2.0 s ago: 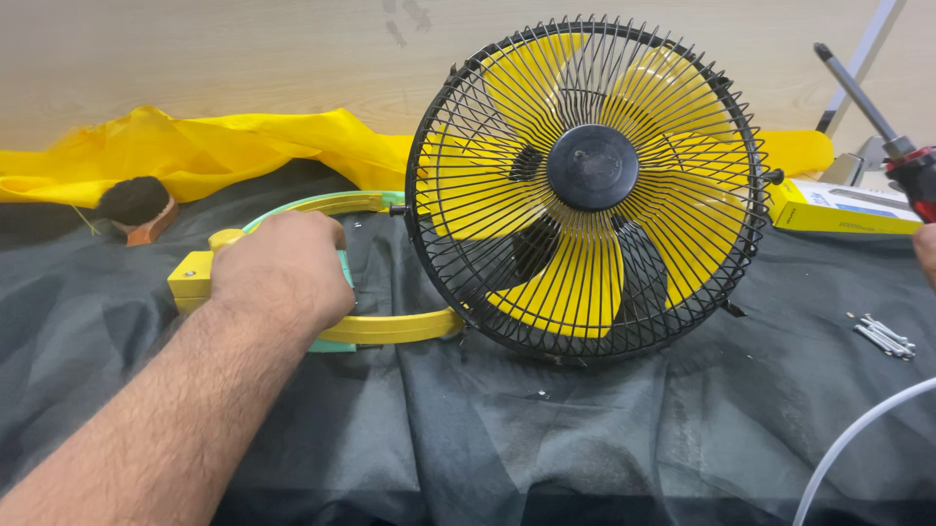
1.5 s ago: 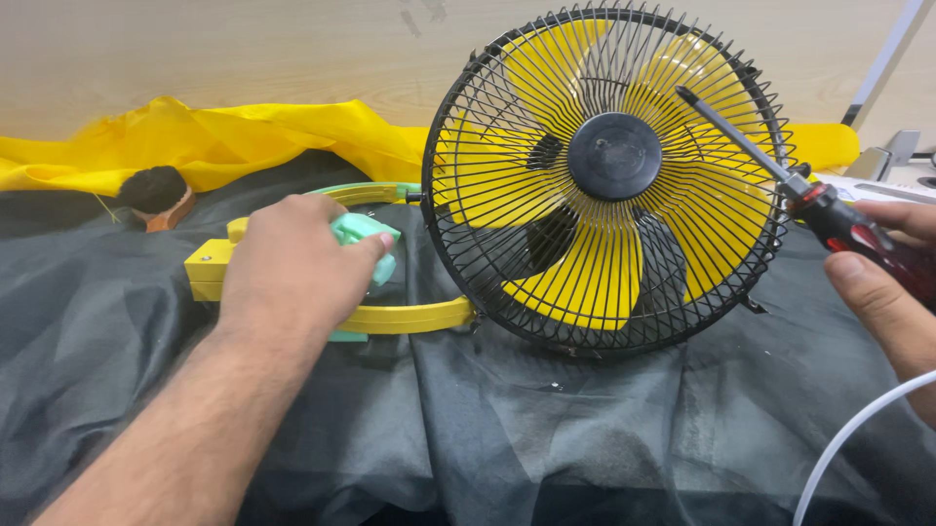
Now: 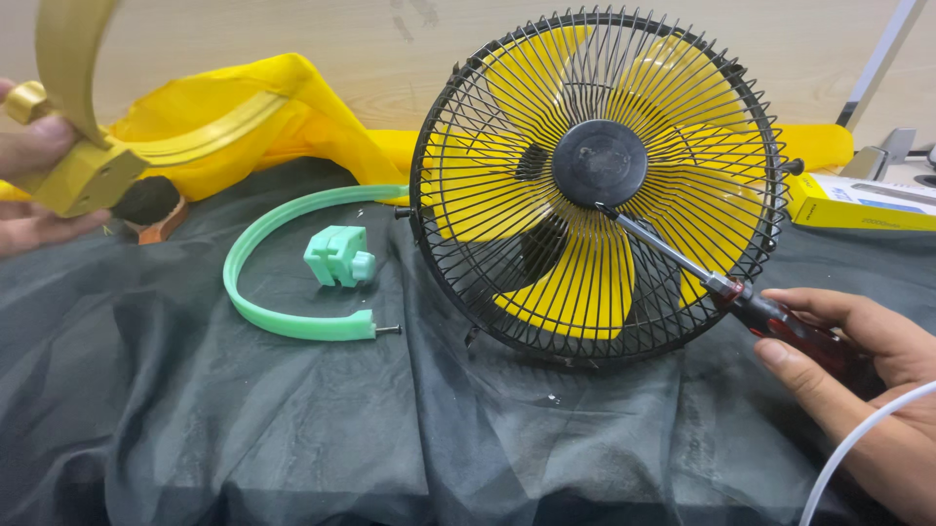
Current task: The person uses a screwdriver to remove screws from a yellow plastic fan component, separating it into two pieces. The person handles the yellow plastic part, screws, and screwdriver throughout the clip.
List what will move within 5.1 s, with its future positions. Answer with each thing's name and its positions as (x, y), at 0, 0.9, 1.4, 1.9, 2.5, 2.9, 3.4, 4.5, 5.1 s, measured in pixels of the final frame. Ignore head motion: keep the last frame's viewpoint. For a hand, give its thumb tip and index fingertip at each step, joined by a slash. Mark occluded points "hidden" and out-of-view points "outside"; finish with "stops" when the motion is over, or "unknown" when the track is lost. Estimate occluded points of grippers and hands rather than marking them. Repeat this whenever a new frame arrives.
yellow curved plastic fan bracket: (88, 175) (94, 319) outside (370, 329) (457, 333) (470, 346) (412, 360) (385, 392) (339, 390)
red and black screwdriver: (739, 300) (704, 280) (693, 278) (697, 208) (681, 299) (697, 333) (641, 338) (573, 321) (554, 313)
left hand: (84, 131)/(84, 115) (132, 291)/(205, 286) outside/(26, 255) (327, 283)/(313, 267) (415, 308)/(410, 279) (429, 317)/(431, 275) (466, 311)/(368, 270) (381, 277)/(387, 316) (284, 270)/(352, 303)
right hand: (766, 357)/(770, 305) (754, 330)/(741, 266) (736, 316)/(719, 263) (749, 256)/(740, 226) (744, 328)/(729, 296) (769, 368)/(735, 315) (718, 357)/(708, 336) (637, 349)/(609, 314) (634, 346)/(599, 284)

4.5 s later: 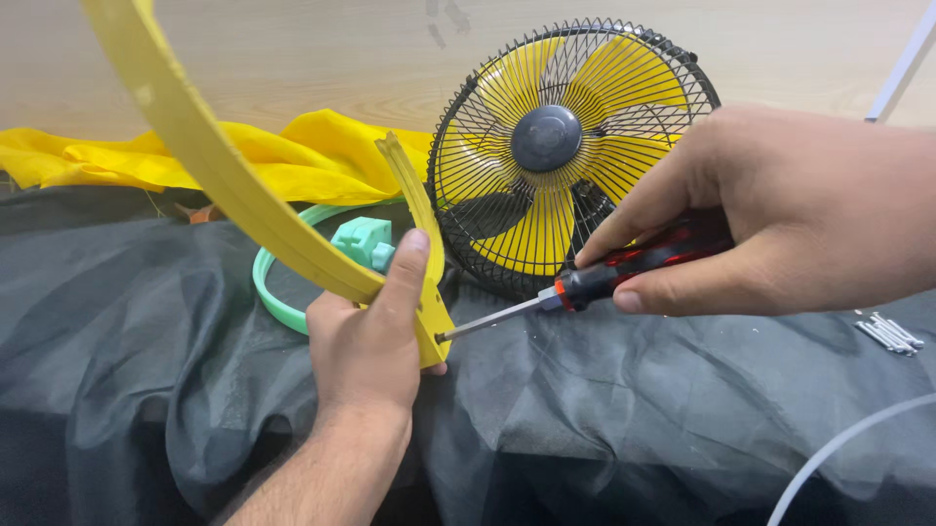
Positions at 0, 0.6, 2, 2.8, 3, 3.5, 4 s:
yellow curved plastic fan bracket: (427, 317) (396, 314) (412, 325) (426, 329) (428, 327) (441, 336) (431, 327)
red and black screwdriver: (582, 286) (566, 279) (585, 322) (586, 331) (579, 327) (602, 349) (598, 338)
left hand: (421, 241)/(422, 280) (345, 228)/(393, 269) (398, 238)/(413, 290) (417, 237)/(421, 286) (423, 236)/(423, 286) (445, 247)/(428, 299) (428, 237)/(425, 293)
right hand: (635, 307)/(614, 283) (632, 302)/(605, 256) (609, 334)/(603, 312) (599, 305)/(605, 315) (600, 335)/(606, 334) (619, 390)/(641, 361) (672, 344)/(661, 298)

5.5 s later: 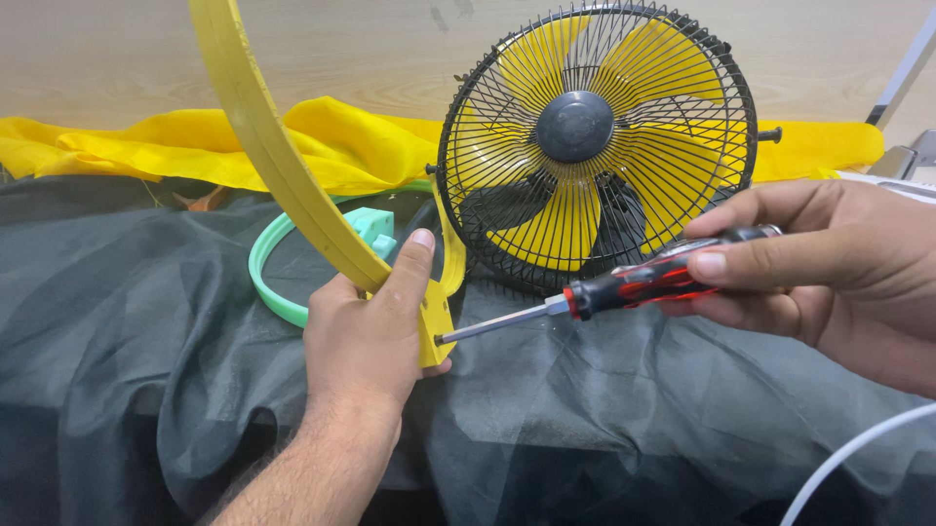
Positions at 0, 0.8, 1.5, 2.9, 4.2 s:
yellow curved plastic fan bracket: (431, 319) (428, 311) (420, 314) (422, 315) (407, 314)
red and black screwdriver: (600, 295) (596, 283) (587, 275) (588, 296) (580, 268)
left hand: (426, 228)/(423, 282) (416, 222)/(420, 274) (405, 215)/(414, 273) (408, 217)/(419, 270) (374, 221)/(392, 257)
right hand: (720, 261)/(705, 250) (727, 265)/(693, 213) (692, 263)/(665, 206) (677, 271)/(645, 230) (689, 256)/(654, 207)

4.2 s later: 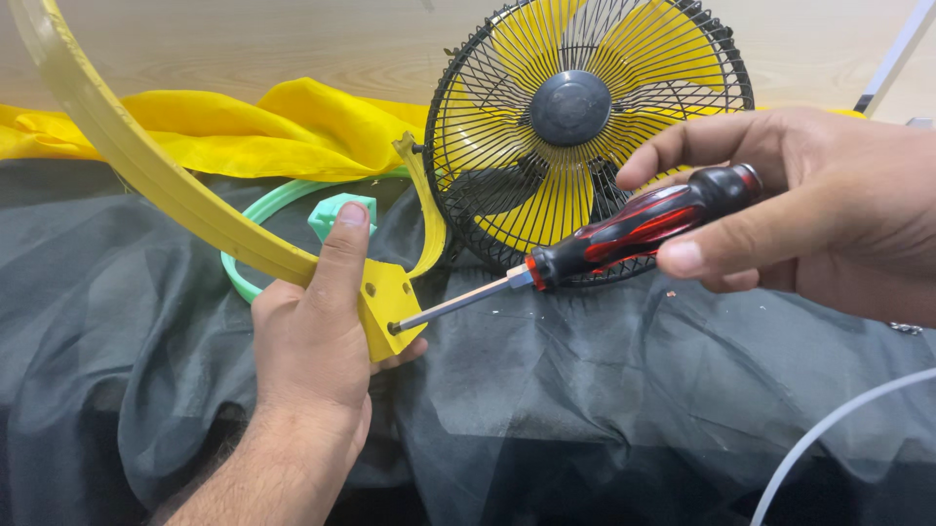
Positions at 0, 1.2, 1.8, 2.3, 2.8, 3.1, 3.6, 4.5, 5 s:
yellow curved plastic fan bracket: (388, 307) (375, 303) (406, 316) (406, 316) (402, 316) (404, 315) (414, 320) (389, 309) (376, 311)
red and black screwdriver: (567, 259) (562, 277) (577, 295) (584, 311) (581, 306) (579, 314) (592, 327) (580, 309) (568, 316)
left hand: (350, 209)/(373, 247) (329, 209)/(367, 249) (385, 216)/(394, 257) (391, 219)/(397, 254) (387, 216)/(394, 258) (387, 221)/(395, 254) (402, 219)/(406, 260) (364, 210)/(380, 224) (338, 213)/(361, 234)
right hand: (679, 246)/(643, 195) (677, 307)/(636, 214) (635, 297)/(633, 303) (616, 289)/(620, 296) (634, 326)/(612, 289) (632, 318)/(604, 305) (627, 352)/(640, 342) (610, 362)/(583, 325) (580, 299)/(595, 329)

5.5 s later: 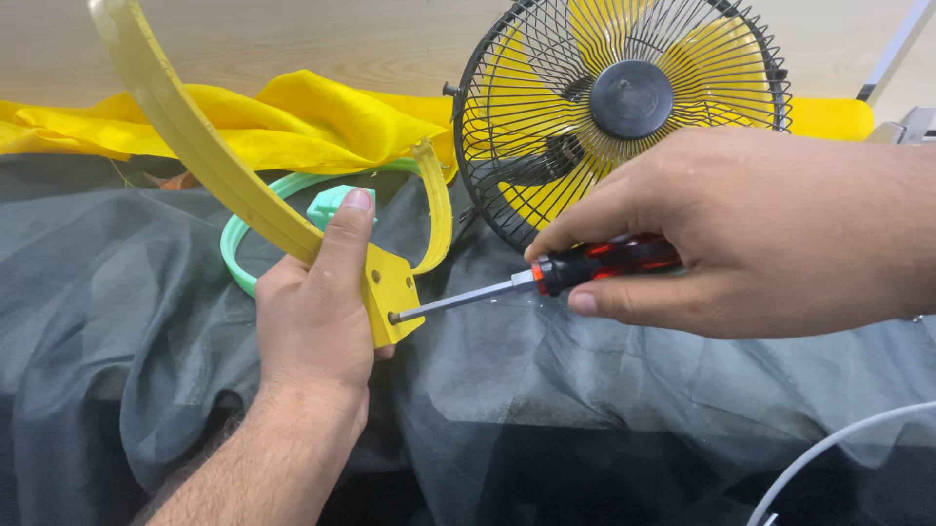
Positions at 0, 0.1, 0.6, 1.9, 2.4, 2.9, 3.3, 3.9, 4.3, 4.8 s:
yellow curved plastic fan bracket: (389, 295) (393, 297) (396, 298) (387, 298) (394, 301) (399, 306) (403, 315) stops
red and black screwdriver: (562, 270) (565, 279) (577, 292) (560, 278) (569, 289) (573, 301) (589, 339) (585, 353) (582, 328) (574, 295)
left hand: (358, 198)/(377, 236) (363, 200)/(381, 237) (366, 205)/(383, 239) (357, 204)/(376, 236) (368, 209)/(384, 243) (372, 212)/(387, 233) (392, 223)/(393, 265) (387, 224)/(386, 262) (393, 225)/(385, 266) (384, 222)/(381, 256)
right hand: (587, 296)/(557, 268) (589, 285)/(545, 278) (636, 292)/(608, 276) (586, 327)/(583, 274) (608, 312)/(596, 274) (616, 343)/(659, 308) (647, 364)/(661, 351) (646, 357)/(649, 351) (607, 374)/(646, 330) (632, 333)/(606, 286)

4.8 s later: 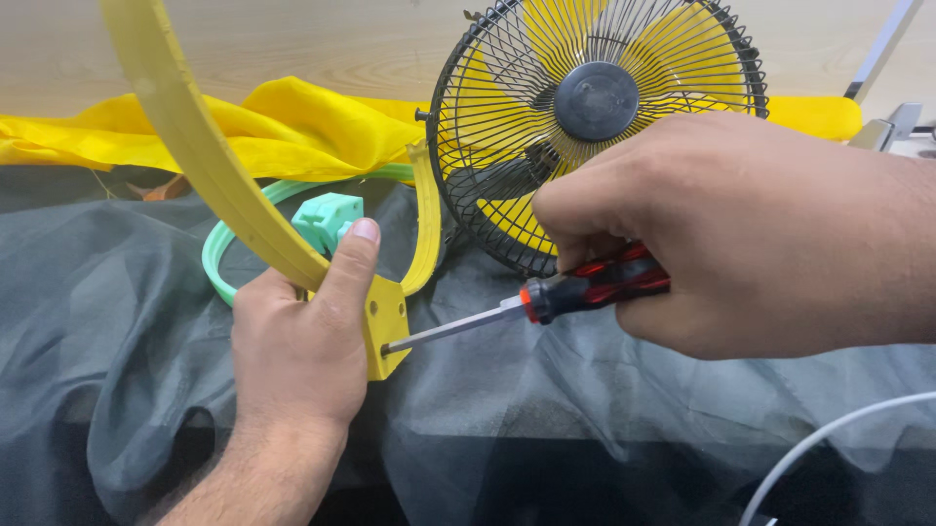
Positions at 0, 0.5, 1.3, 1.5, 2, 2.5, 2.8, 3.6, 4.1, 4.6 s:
yellow curved plastic fan bracket: (383, 326) (379, 331) (392, 325) (390, 330) (391, 336) (395, 320) (397, 310) (390, 301) (380, 273) (376, 290)
red and black screwdriver: (556, 297) (542, 324) (592, 357) (566, 338) (572, 369) (579, 326) (574, 318) (555, 310) (562, 295) (554, 304)
left hand: (362, 229)/(362, 263) (364, 235)/(369, 269) (376, 236)/(369, 280) (381, 237)/(368, 286) (382, 236)/(364, 288) (383, 217)/(378, 283) (390, 215)/(385, 276) (420, 223)/(411, 250) (353, 213)/(403, 204) (348, 267)/(372, 261)
right hand: (614, 332)/(588, 286) (619, 353)/(619, 320) (652, 395)/(620, 368) (628, 372)/(609, 352) (596, 357)/(590, 366) (613, 362)/(611, 345) (590, 348)/(607, 349) (570, 348)/(562, 321) (567, 331)/(570, 311) (557, 339)/(548, 317)

